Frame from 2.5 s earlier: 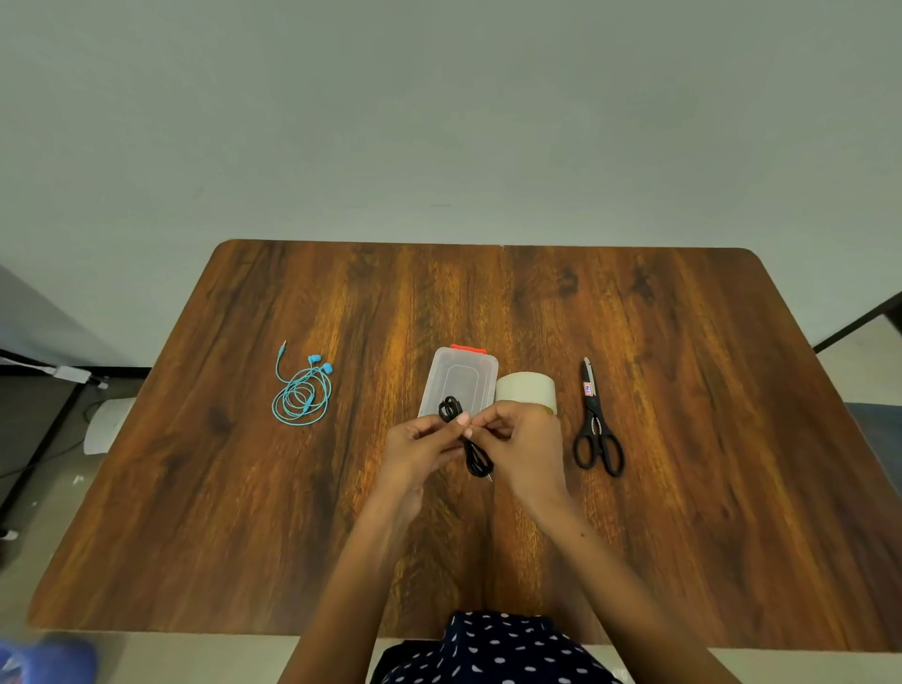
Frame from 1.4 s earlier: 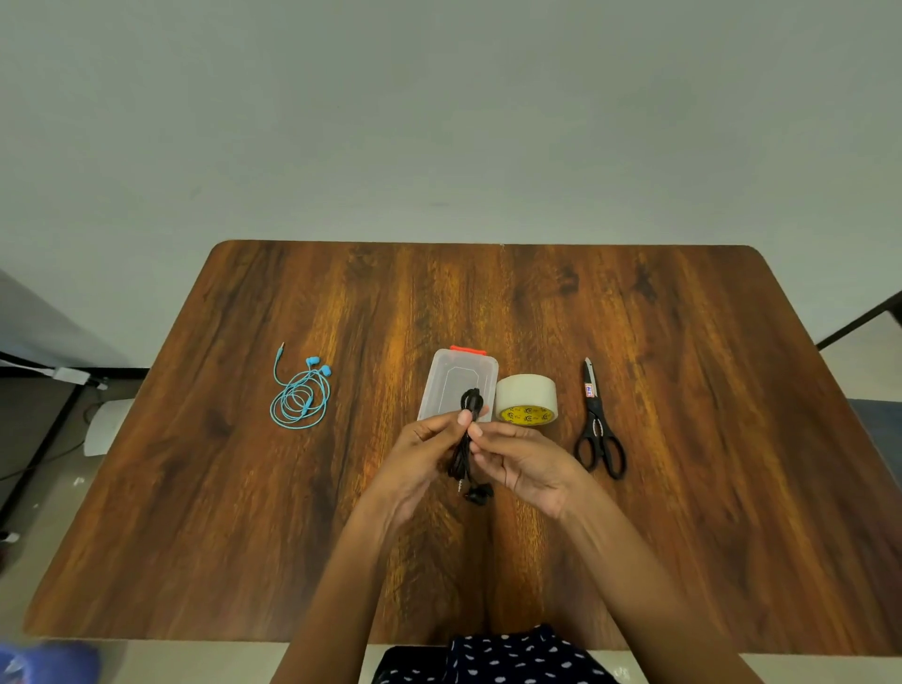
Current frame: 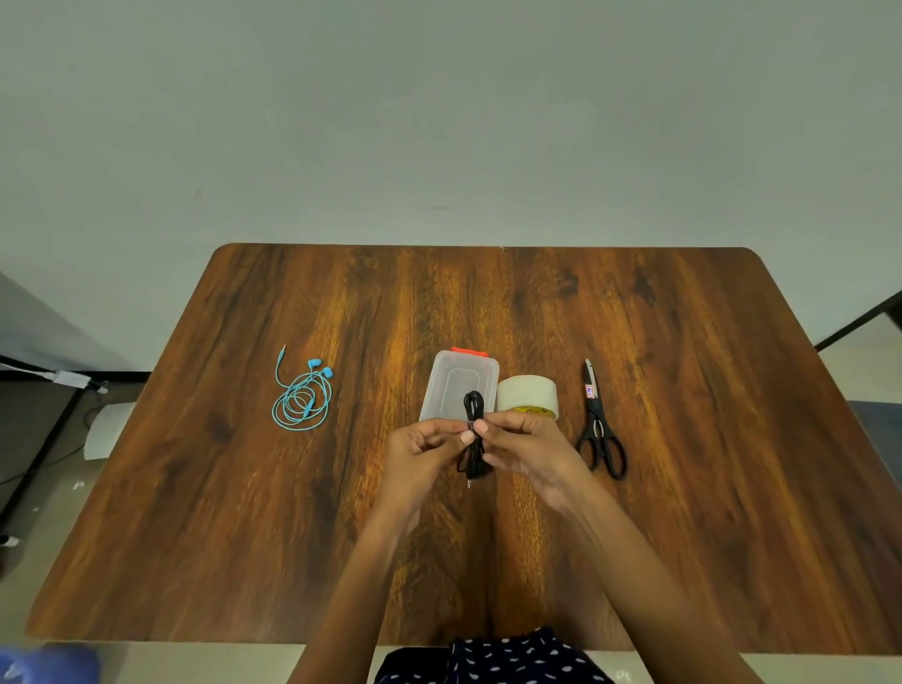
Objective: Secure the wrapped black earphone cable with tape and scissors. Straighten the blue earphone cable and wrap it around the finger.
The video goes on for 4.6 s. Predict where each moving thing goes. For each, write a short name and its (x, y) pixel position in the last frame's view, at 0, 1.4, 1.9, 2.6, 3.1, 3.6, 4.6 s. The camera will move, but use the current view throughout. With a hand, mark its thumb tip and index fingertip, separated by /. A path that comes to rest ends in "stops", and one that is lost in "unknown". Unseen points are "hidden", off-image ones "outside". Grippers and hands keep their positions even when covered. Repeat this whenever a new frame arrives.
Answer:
black earphones: (474, 437) (480, 452) (482, 453) (406, 429) (252, 452) (236, 460) (236, 460)
blue earphones: (302, 396) (302, 396) (302, 396) (302, 396) (302, 396) (299, 389) (433, 482)
left hand: (471, 435)/(472, 427) (476, 450)/(473, 444) (477, 451)/(463, 432) (393, 422)/(402, 421) (233, 443)/(244, 447) (209, 449)/(220, 448) (371, 495)/(381, 478)
right hand: (475, 425)/(473, 417) (486, 442)/(473, 434) (486, 441)/(469, 439) (415, 420)/(404, 418) (252, 436)/(258, 439) (275, 418)/(272, 413) (456, 504)/(412, 487)

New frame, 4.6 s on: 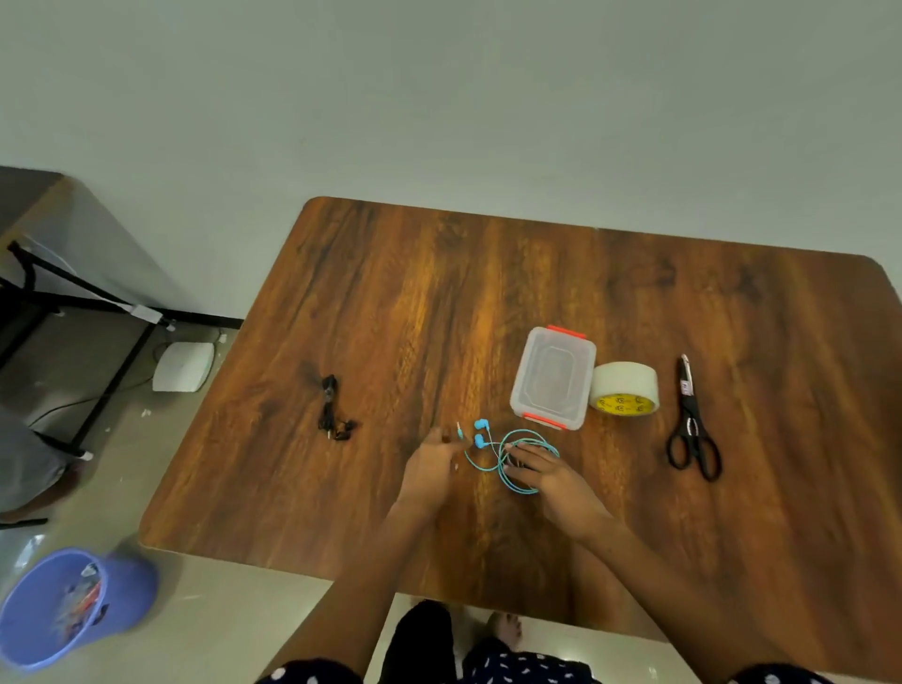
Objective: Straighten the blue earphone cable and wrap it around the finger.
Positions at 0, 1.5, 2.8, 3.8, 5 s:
left hand: (460, 460)/(468, 446) (431, 410)/(440, 402) (498, 434)/(503, 392) (487, 423)/(492, 391) (506, 423)/(518, 390)
right hand: (543, 482)/(499, 459) (535, 406)/(532, 408) (515, 415)/(514, 419) (529, 420)/(529, 420) (504, 418)/(501, 419)

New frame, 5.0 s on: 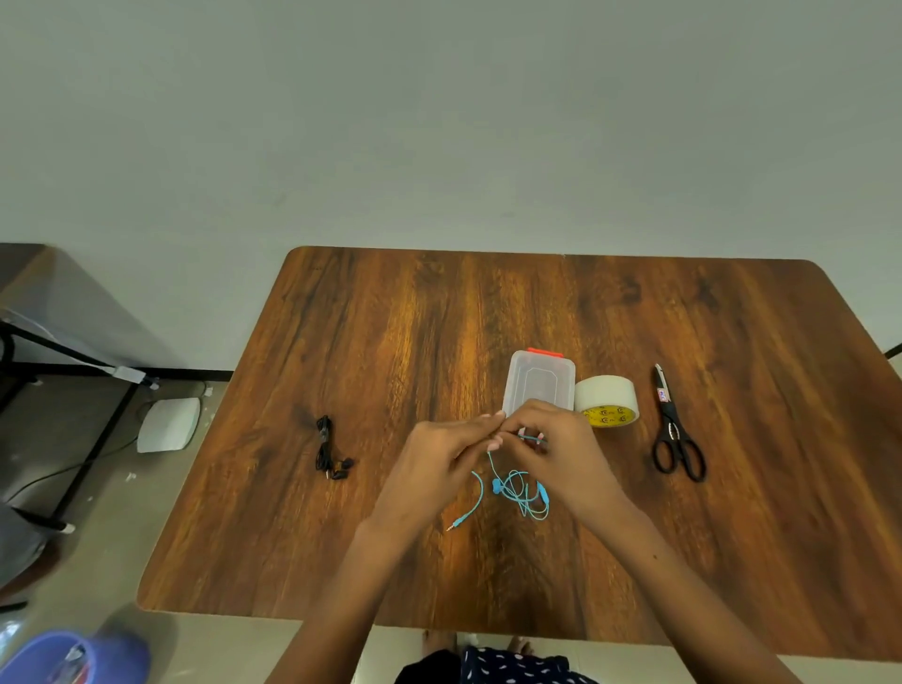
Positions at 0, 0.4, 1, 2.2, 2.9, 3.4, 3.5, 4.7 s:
blue earphones: (510, 488) (506, 488) (501, 480) (504, 477) (496, 482) (495, 492) (506, 493) (494, 499)
left hand: (497, 441)/(505, 409) (478, 441)/(487, 434) (437, 439)/(451, 422) (432, 423)/(439, 403) (435, 421)/(447, 407) (437, 432)/(455, 395) (485, 447)/(489, 404) (497, 443)/(508, 424)
right hand: (495, 437)/(492, 438) (509, 454)/(506, 445) (547, 443)/(545, 443) (558, 435)/(558, 431) (558, 443)/(556, 439) (546, 434)/(546, 435) (529, 437)/(530, 438) (506, 445)/(501, 442)

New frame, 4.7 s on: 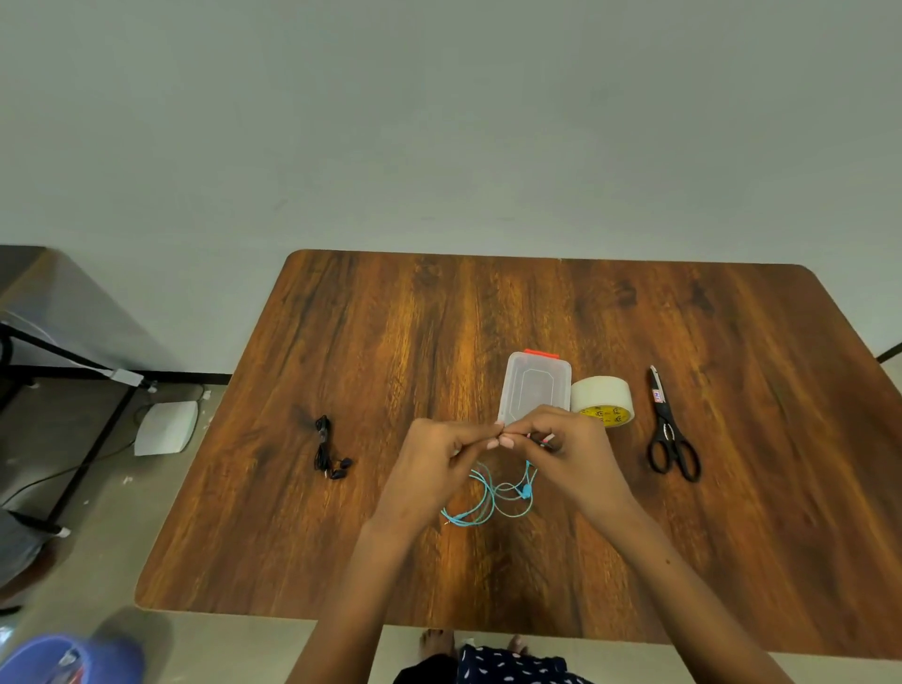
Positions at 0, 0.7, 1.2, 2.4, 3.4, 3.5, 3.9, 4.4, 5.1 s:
blue earphones: (490, 494) (485, 478) (494, 490) (489, 498) (482, 488) (477, 487) (469, 489) (477, 495) (481, 468)
left hand: (494, 439)/(504, 421) (448, 424)/(459, 410) (506, 448)/(514, 422) (497, 437)/(511, 430) (506, 435)/(511, 428) (495, 430)/(501, 424) (462, 421)/(465, 407) (467, 508)/(469, 495) (468, 448)/(471, 453)
right hand: (502, 441)/(498, 438) (530, 454)/(545, 443) (510, 446)/(504, 437) (513, 444)/(514, 436) (531, 453)/(528, 446) (542, 456)/(536, 447) (540, 438)/(538, 431) (507, 489)/(498, 481) (494, 453)/(489, 419)

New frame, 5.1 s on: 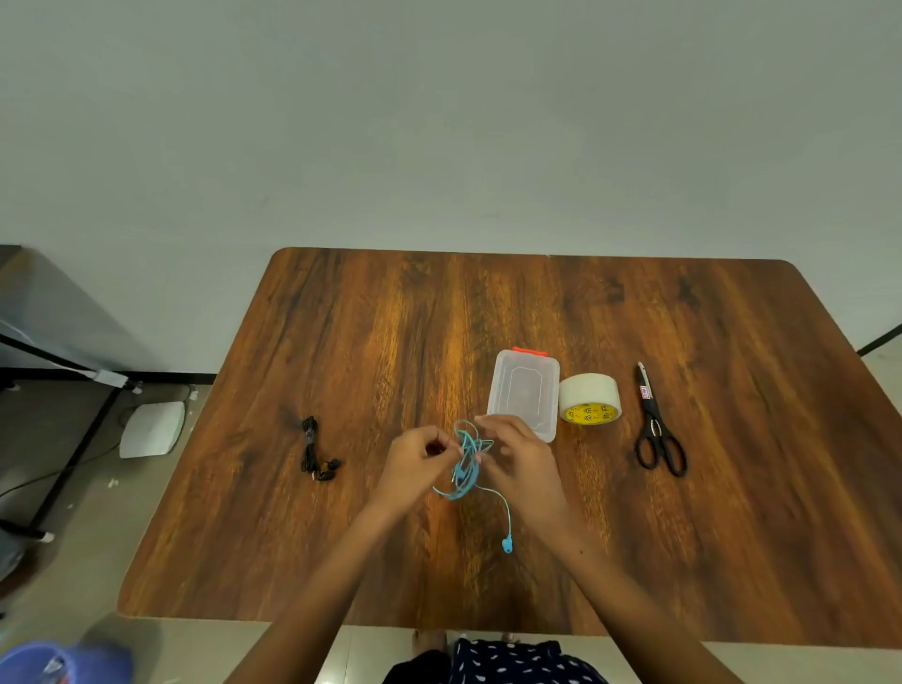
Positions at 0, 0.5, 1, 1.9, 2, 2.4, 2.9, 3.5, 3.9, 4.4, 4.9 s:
blue earphones: (468, 468) (462, 471) (478, 470) (448, 466) (446, 465) (453, 468) (468, 468) (468, 472) (457, 466) (453, 464) (450, 458)
left hand: (455, 448)/(458, 453) (444, 434)/(447, 425) (455, 423)/(475, 433) (436, 411)/(421, 362) (437, 413)/(407, 367) (444, 453)/(444, 395) (447, 491)/(481, 451) (464, 495)/(496, 447) (460, 448)/(453, 397) (446, 436)/(432, 393) (438, 422)/(422, 390)
right hand: (482, 453)/(476, 419) (462, 424)/(449, 420) (465, 408)/(453, 407) (442, 456)/(443, 459) (442, 454)/(434, 447) (449, 457)/(441, 452) (466, 420)/(461, 421) (468, 426)/(460, 427) (469, 459)/(461, 453) (459, 461)/(461, 444) (454, 455)/(445, 451)

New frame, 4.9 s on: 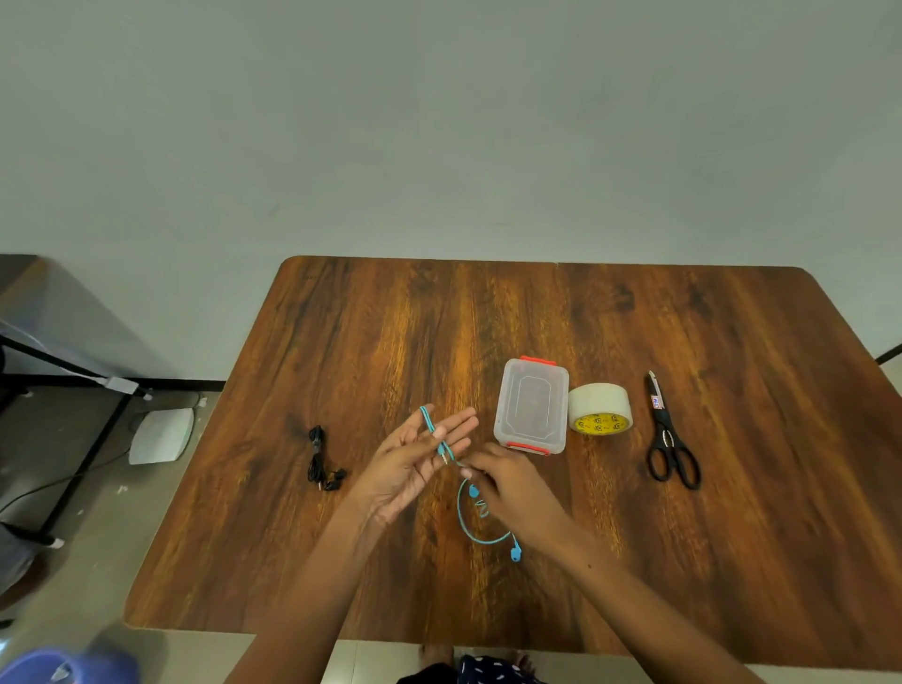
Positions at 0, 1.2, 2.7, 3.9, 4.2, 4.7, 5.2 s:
blue earphones: (458, 470) (481, 497) (448, 460) (492, 479) (485, 470) (477, 456) (483, 449)
left hand: (446, 434)/(429, 399) (482, 524)/(518, 479) (438, 444)/(443, 400) (473, 434)/(471, 429) (461, 426)/(464, 432) (441, 398)/(415, 391) (431, 419)/(435, 410)
right hand: (462, 466)/(453, 462) (491, 436)/(473, 435) (462, 448)/(455, 438) (476, 442)/(481, 436) (471, 441)/(475, 440) (484, 436)/(479, 427) (497, 427)/(498, 421)

